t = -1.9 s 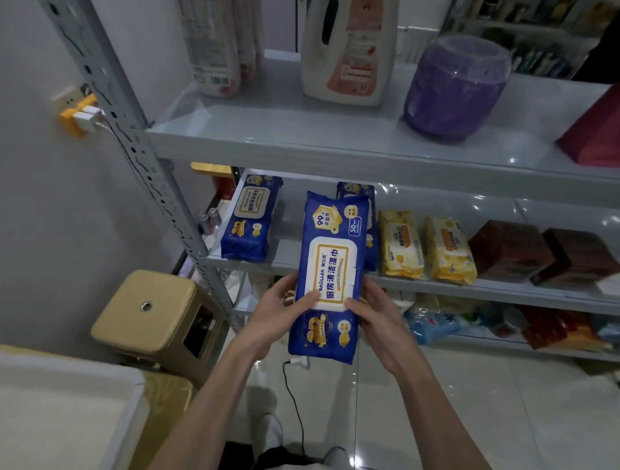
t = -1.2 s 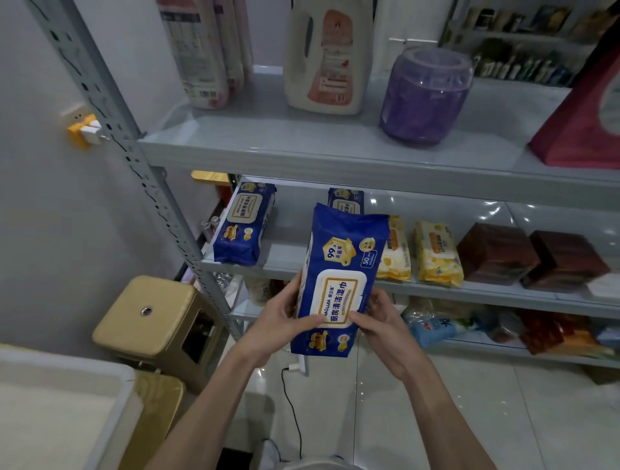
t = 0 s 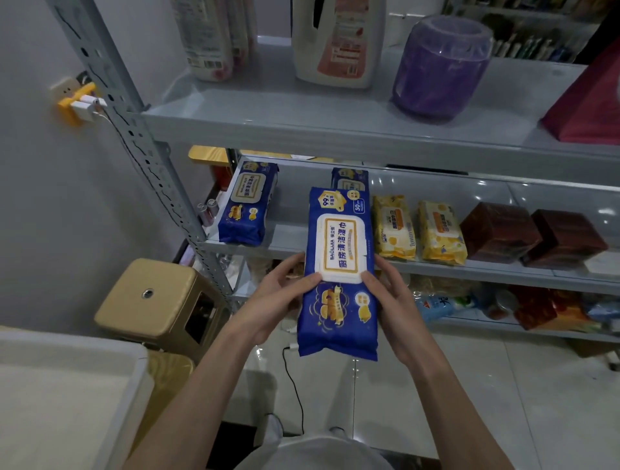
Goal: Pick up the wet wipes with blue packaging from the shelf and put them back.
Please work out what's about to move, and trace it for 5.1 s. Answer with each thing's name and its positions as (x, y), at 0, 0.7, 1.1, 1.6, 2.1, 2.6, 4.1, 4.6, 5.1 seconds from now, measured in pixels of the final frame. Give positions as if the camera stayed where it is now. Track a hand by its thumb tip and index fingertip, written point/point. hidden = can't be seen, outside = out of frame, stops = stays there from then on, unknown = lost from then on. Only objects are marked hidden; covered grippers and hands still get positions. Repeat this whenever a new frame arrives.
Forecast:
blue wet wipes pack: (339, 269) (341, 255) (319, 258) (329, 248) (335, 250) (332, 256) (335, 263) (340, 263) (325, 265)
left hand: (319, 280)/(310, 257) (313, 237)/(318, 246) (296, 244)/(308, 259) (330, 270)/(306, 235) (317, 256)/(307, 238) (320, 272)/(307, 249) (320, 277)/(308, 260) (315, 247)/(319, 246) (305, 239)/(317, 250)
right hand: (364, 278)/(368, 258) (375, 250)/(363, 249) (352, 258)/(354, 238) (348, 251)/(358, 245) (341, 266)/(363, 249) (342, 270)/(347, 243) (345, 270)/(357, 254) (366, 253)/(353, 251) (352, 254)/(354, 238)

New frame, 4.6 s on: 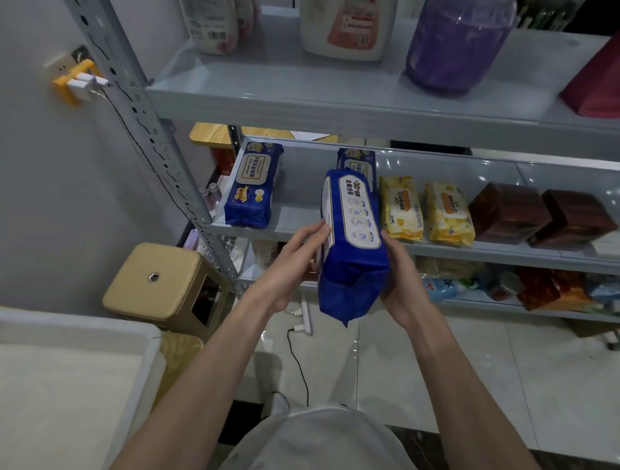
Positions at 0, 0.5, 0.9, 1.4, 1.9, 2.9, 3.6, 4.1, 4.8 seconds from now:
blue wet wipes pack: (352, 242) (337, 244) (338, 238) (343, 236) (340, 229) (317, 229) (346, 237) (354, 235) (334, 230)
left hand: (328, 226)/(330, 226) (317, 218)/(328, 230) (339, 248)/(324, 218) (329, 233)/(329, 237) (326, 250)/(314, 226) (310, 253)/(308, 231) (325, 229)/(315, 217) (329, 208)/(331, 218) (337, 246)/(317, 202)
right hand: (377, 232)/(363, 231) (364, 233)/(365, 218) (363, 228)/(351, 234) (355, 248)/(359, 239) (357, 249)/(359, 224) (343, 256)/(358, 210) (370, 238)/(370, 225) (385, 223)/(372, 223) (364, 219)/(350, 231)

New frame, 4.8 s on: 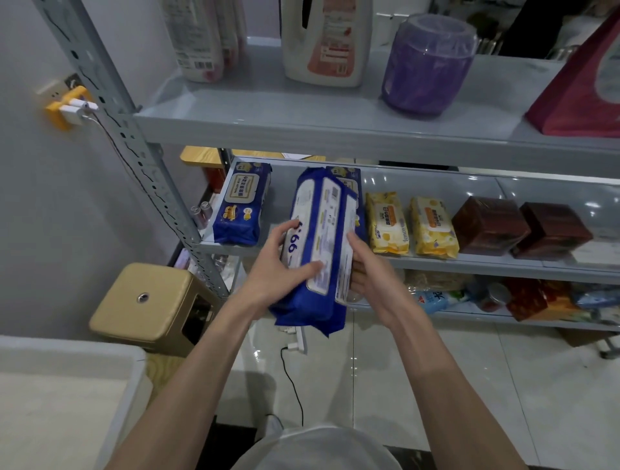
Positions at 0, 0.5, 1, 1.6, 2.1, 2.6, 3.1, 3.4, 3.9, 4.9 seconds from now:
blue wet wipes pack: (318, 247) (329, 248) (335, 253) (314, 254) (325, 259) (336, 258) (316, 263) (326, 259) (334, 243) (341, 253)
left hand: (320, 262)/(301, 220) (321, 254)/(307, 237) (320, 283)/(308, 237) (310, 287)/(302, 248) (311, 267)/(300, 245) (318, 220)/(309, 239) (307, 235)/(309, 251) (313, 256)/(300, 245) (315, 264)/(309, 229) (317, 261)/(306, 222)
right hand: (345, 236)/(333, 247) (337, 259)/(342, 249) (338, 289)/(341, 254) (326, 285)/(337, 241) (336, 257)/(343, 247) (357, 236)/(343, 239) (341, 237)/(335, 238) (334, 246)/(332, 252) (366, 231)/(342, 239) (364, 259)/(360, 227)

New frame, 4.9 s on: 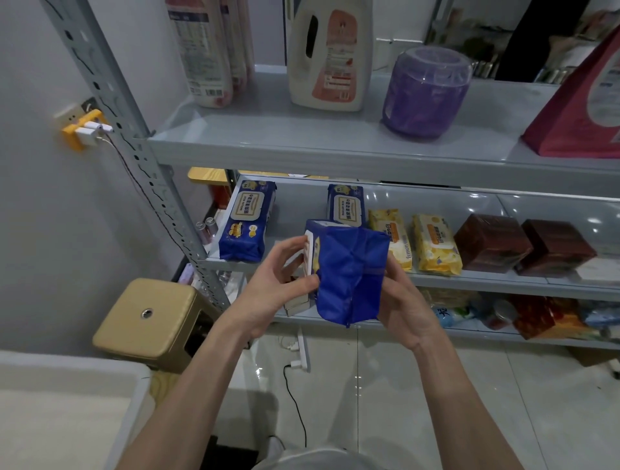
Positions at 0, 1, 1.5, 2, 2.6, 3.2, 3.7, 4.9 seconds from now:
blue wet wipes pack: (345, 271) (340, 245) (323, 248) (345, 278) (339, 275) (343, 272) (338, 277) (338, 255)
left hand: (322, 279)/(310, 240) (307, 242)/(313, 240) (300, 235)/(308, 241) (333, 291)/(314, 243) (324, 258)/(307, 249) (311, 250)/(320, 254) (314, 261)/(306, 242) (309, 247)/(312, 247)
right hand: (368, 277)/(364, 245) (368, 264)/(364, 239) (353, 266)/(360, 229) (374, 242)/(354, 243) (354, 271)/(358, 255) (372, 263)/(354, 251) (364, 269)/(353, 258) (366, 255)/(347, 252)

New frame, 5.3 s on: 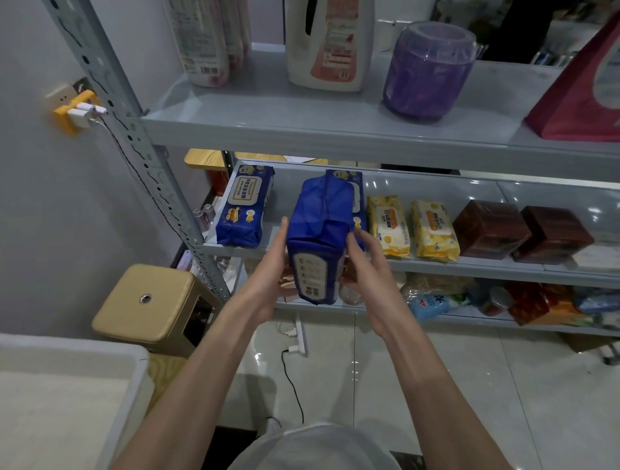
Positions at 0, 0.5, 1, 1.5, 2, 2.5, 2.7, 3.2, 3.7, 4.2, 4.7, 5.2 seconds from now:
blue wet wipes pack: (321, 237) (327, 273) (323, 264) (320, 274) (294, 258) (289, 244) (289, 244) (292, 231) (295, 214) (293, 209) (294, 207) (290, 204)
left hand: (288, 216)/(313, 237) (316, 247)/(299, 224) (323, 276)/(296, 233) (316, 281)/(296, 247) (290, 264)/(275, 241) (280, 253)/(274, 225) (281, 256)/(275, 224) (285, 240)/(281, 216) (287, 218)/(282, 200) (284, 210)/(277, 192) (285, 209)/(281, 194) (278, 212)/(276, 201)
right hand: (348, 235)/(350, 225) (358, 257)/(345, 255) (345, 260)/(346, 251) (334, 283)/(345, 253) (305, 263)/(314, 241) (296, 254)/(305, 236) (296, 257)/(304, 237) (299, 240)/(304, 221) (302, 220)/(307, 207) (301, 212)/(312, 198) (301, 211)/(307, 199) (299, 208)/(300, 199)

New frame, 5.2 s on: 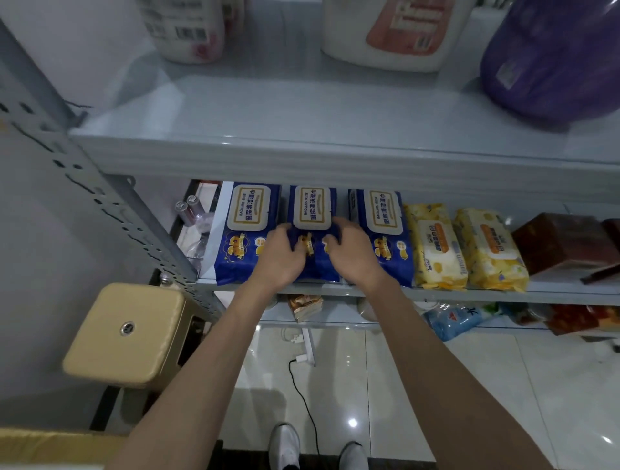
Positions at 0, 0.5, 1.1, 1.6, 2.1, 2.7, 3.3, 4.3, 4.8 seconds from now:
blue wet wipes pack: (382, 230) (382, 230) (382, 230) (382, 230) (382, 230) (382, 233) (405, 255) (404, 313) (425, 317)
left hand: (300, 243)/(294, 225) (294, 310)/(288, 277) (365, 370)/(361, 341) (425, 333)/(408, 305) (381, 242)/(359, 225) (375, 223)/(367, 222) (391, 250)/(383, 247) (400, 345)/(362, 297) (424, 373)/(381, 305)
right hand: (328, 236)/(327, 220) (387, 303)/(388, 271) (469, 362)/(472, 334) (512, 332)/(507, 303) (418, 249)/(419, 235) (395, 225)/(389, 221) (425, 247)/(420, 249) (433, 337)/(421, 299) (451, 361)/(440, 300)

